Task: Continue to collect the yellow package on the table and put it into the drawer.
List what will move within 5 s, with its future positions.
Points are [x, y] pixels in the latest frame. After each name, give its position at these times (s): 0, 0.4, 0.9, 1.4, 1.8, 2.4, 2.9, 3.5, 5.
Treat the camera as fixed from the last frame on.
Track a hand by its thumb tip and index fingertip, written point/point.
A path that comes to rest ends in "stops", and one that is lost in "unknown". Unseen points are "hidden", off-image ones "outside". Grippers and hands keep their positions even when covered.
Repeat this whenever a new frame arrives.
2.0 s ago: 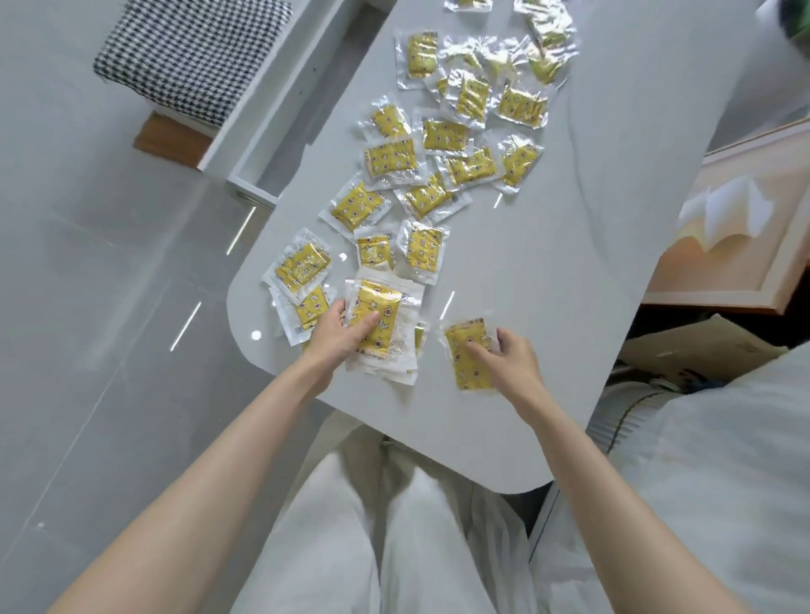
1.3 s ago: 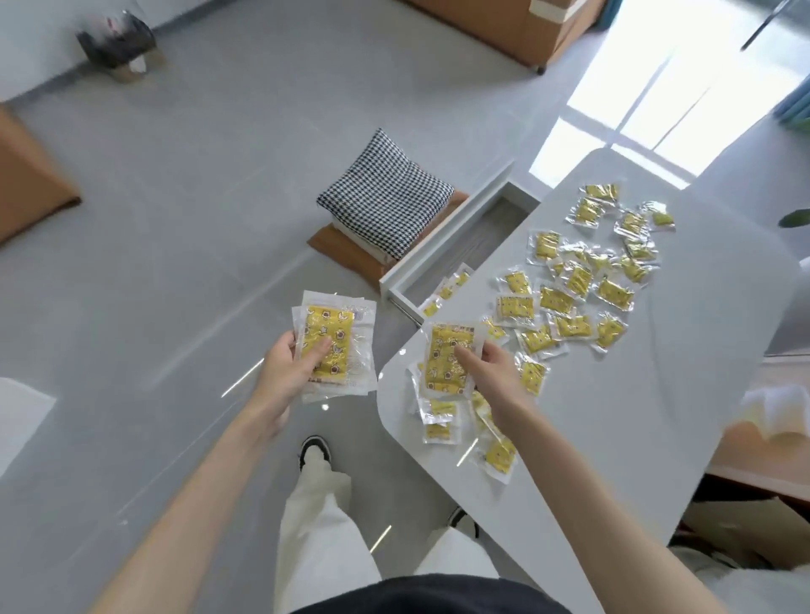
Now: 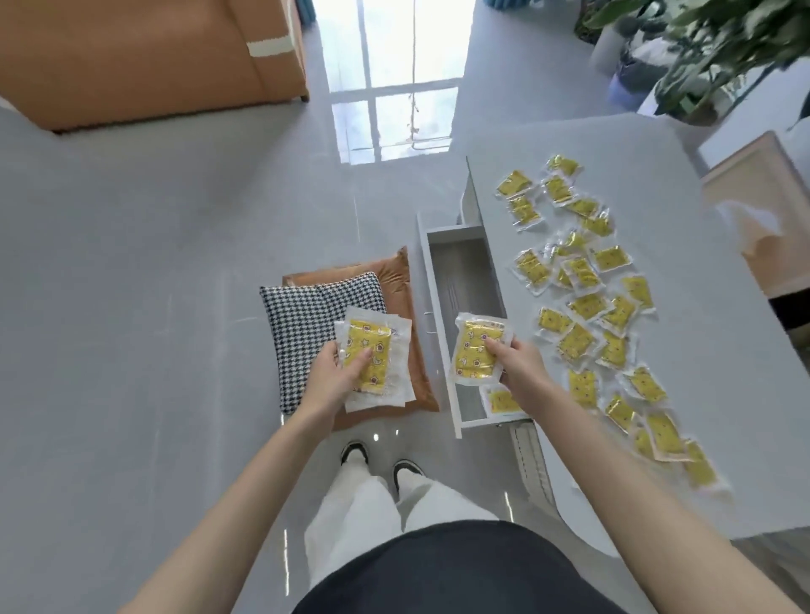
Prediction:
stack of yellow packets: [370, 356] [398, 307] [449, 305] [479, 316] stops
yellow packet in clear wrapper: [478, 349] [486, 365] [484, 360] [490, 349] stops
left hand: [369, 347]/[364, 341] [402, 301]/[399, 299] [451, 302]/[449, 303] [480, 310]/[479, 304] [468, 310]/[471, 296] [469, 314]/[462, 307] [466, 290]/[471, 285] [461, 334]/[475, 327] outside/[799, 490]
right hand: [484, 342]/[480, 340] [489, 362]/[488, 358] [486, 361]/[485, 360] [493, 350]/[493, 351] [490, 350]/[504, 348] [471, 352]/[472, 337] [481, 331]/[485, 321] [515, 421]/[527, 404] outside

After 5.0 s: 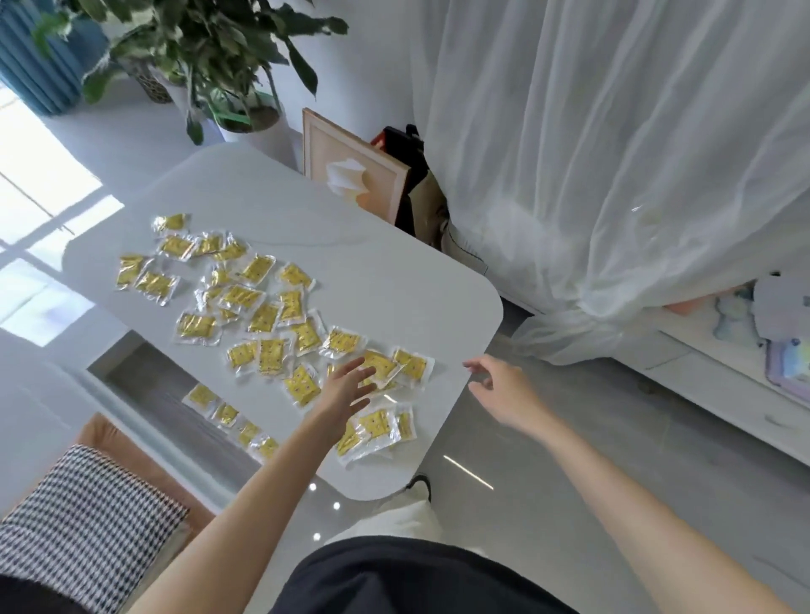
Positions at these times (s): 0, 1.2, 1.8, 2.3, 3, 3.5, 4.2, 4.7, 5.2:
yellow packet in clear wrapper: [410, 365] [406, 362] [408, 329] [393, 352] [405, 334] [406, 329] [390, 371] [322, 536] [142, 573]
yellow packet in clear wrapper: [377, 367] [377, 367] [381, 358] [393, 357] hidden hidden hidden hidden hidden
yellow packet in clear wrapper: [371, 382] [371, 382] [371, 382] [371, 382] [379, 378] [386, 374] [356, 459] outside outside
left hand: [366, 373]/[366, 360] [364, 376]/[356, 372] [382, 361]/[379, 372] [393, 365]/[394, 365] [383, 364]/[383, 394] [386, 370]/[382, 383] [361, 458]/[355, 456] outside outside
right hand: [473, 379]/[462, 362] [404, 364]/[395, 343] [405, 329]/[403, 329] [386, 350]/[385, 354] [398, 330]/[400, 319] [400, 327]/[397, 331] [394, 378]/[386, 382] [325, 550]/[315, 549] [145, 588]/[134, 590]

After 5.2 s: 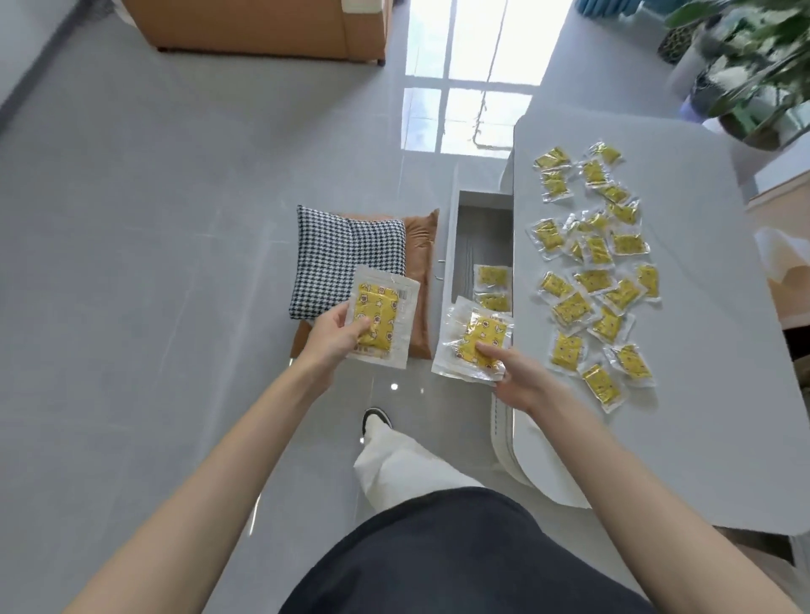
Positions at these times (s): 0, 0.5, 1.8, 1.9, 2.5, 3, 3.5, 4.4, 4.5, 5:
yellow packet in clear wrapper: [481, 339] [464, 278] [485, 305] [487, 303] [492, 297] [495, 249] [491, 225] stops
yellow packet in clear wrapper: [376, 318] [377, 214] [483, 256] stops
left hand: [369, 319]/[379, 310] [371, 208]/[379, 200] [484, 248]/[483, 245] [490, 244]/[489, 242] [488, 243]/[495, 234] [469, 220]/[462, 225] [468, 218]/[459, 226] [465, 208]/[479, 204] [466, 202]/[481, 199] [477, 240]/[501, 240]
right hand: [472, 348]/[468, 341] [450, 287]/[452, 281] [476, 300]/[476, 304] [478, 297]/[480, 302] [483, 292]/[485, 298] [486, 245]/[489, 250] [493, 240]/[495, 248] [483, 249]/[488, 248] [484, 250]/[490, 249] [513, 339]/[524, 338]

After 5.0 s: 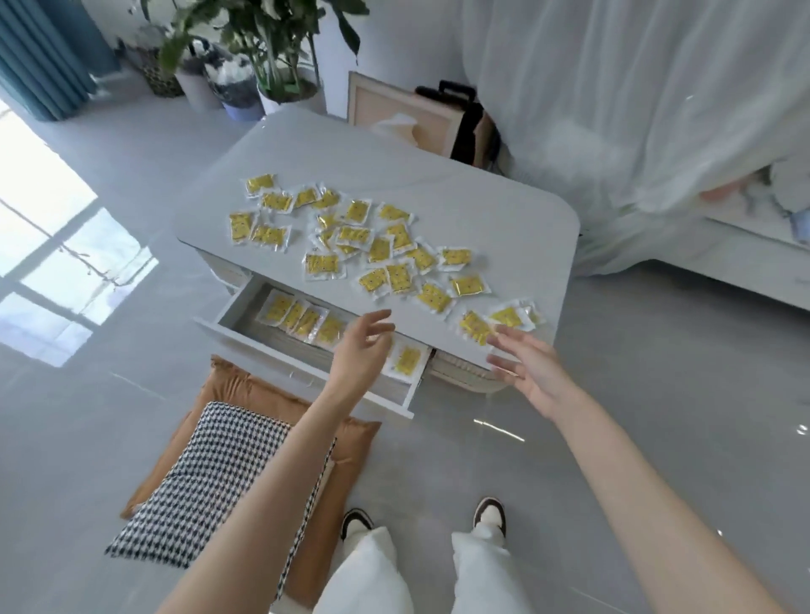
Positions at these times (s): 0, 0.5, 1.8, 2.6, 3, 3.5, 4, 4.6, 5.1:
yellow packet in clear wrapper: [476, 327] [476, 327] [476, 327] [474, 324] [475, 327] [481, 322] [483, 321] [477, 328] [496, 304]
yellow packet in clear wrapper: [508, 317] [508, 317] [508, 317] [503, 319] [500, 305] [482, 316] [482, 319] [476, 327] [494, 303]
yellow packet in clear wrapper: hidden hidden hidden hidden [519, 313] [519, 313] [521, 312] [511, 307] [525, 252]
left hand: [386, 329]/[391, 307] [554, 347]/[554, 324] [479, 299]/[468, 296] [480, 319]/[459, 338] [479, 323]/[463, 343] [468, 340]/[487, 340] [482, 322]/[478, 335] [476, 327]/[471, 343] [499, 310]/[498, 310]
right hand: [495, 337]/[493, 327] [671, 372]/[659, 360] [534, 268]/[527, 267] [509, 322]/[492, 308] [501, 301]/[499, 302] [487, 312]/[485, 307] [501, 308]/[493, 301] [513, 317]/[513, 307] [520, 261]/[512, 259]

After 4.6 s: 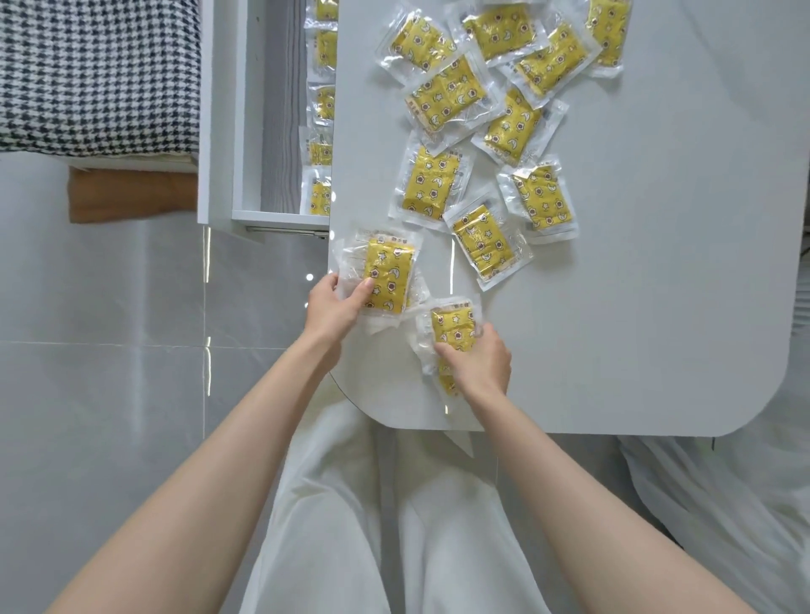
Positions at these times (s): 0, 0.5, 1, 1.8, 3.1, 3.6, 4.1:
yellow packet in clear wrapper: [385, 277] [325, 260] outside hidden [260, 42] [342, 107] [330, 98]
yellow packet in clear wrapper: [387, 275] [330, 255] outside hidden [262, 43] [342, 108] [330, 98]
yellow packet in clear wrapper: [453, 332] [531, 302] hidden outside [269, 124] [326, 167] [312, 154]
left hand: [377, 272]/[360, 278] [308, 275]/[317, 275] outside unknown
right hand: [441, 342]/[465, 337] [513, 303]/[512, 280] [258, 179]/[409, 92] outside [266, 137]/[288, 172] [331, 181]/[326, 186] [305, 164]/[306, 164]

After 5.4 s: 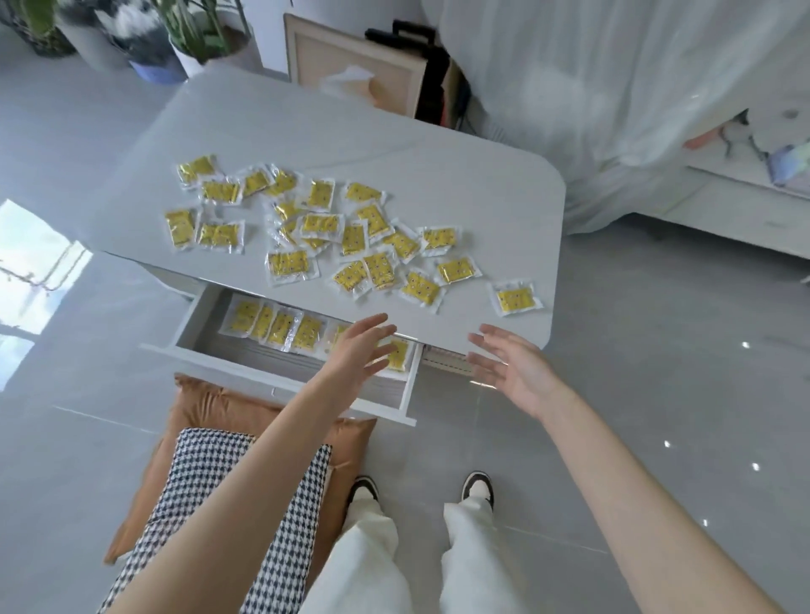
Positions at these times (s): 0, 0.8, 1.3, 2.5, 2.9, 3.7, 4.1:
yellow packet in clear wrapper: [515, 299] [515, 299] [520, 301] [503, 323] [486, 305] [493, 321] [494, 324]
yellow packet in clear wrapper: [456, 270] [456, 270] [456, 270] [469, 272] [491, 282] [493, 270] [495, 272]
yellow packet in clear wrapper: [439, 239] [439, 239] [439, 239] [439, 239] [439, 239] [447, 238] [464, 249]
left hand: [386, 332]/[390, 318] [537, 306]/[524, 295] [492, 286]/[483, 281] [463, 268]/[448, 274] [479, 273]/[482, 274] [452, 250]/[442, 223] [468, 250]/[457, 240]
right hand: [480, 339]/[477, 329] [636, 298]/[626, 289] [568, 291]/[558, 274] [510, 289]/[513, 284] [504, 270]/[505, 267] [508, 281]/[508, 268] [508, 285]/[514, 276]

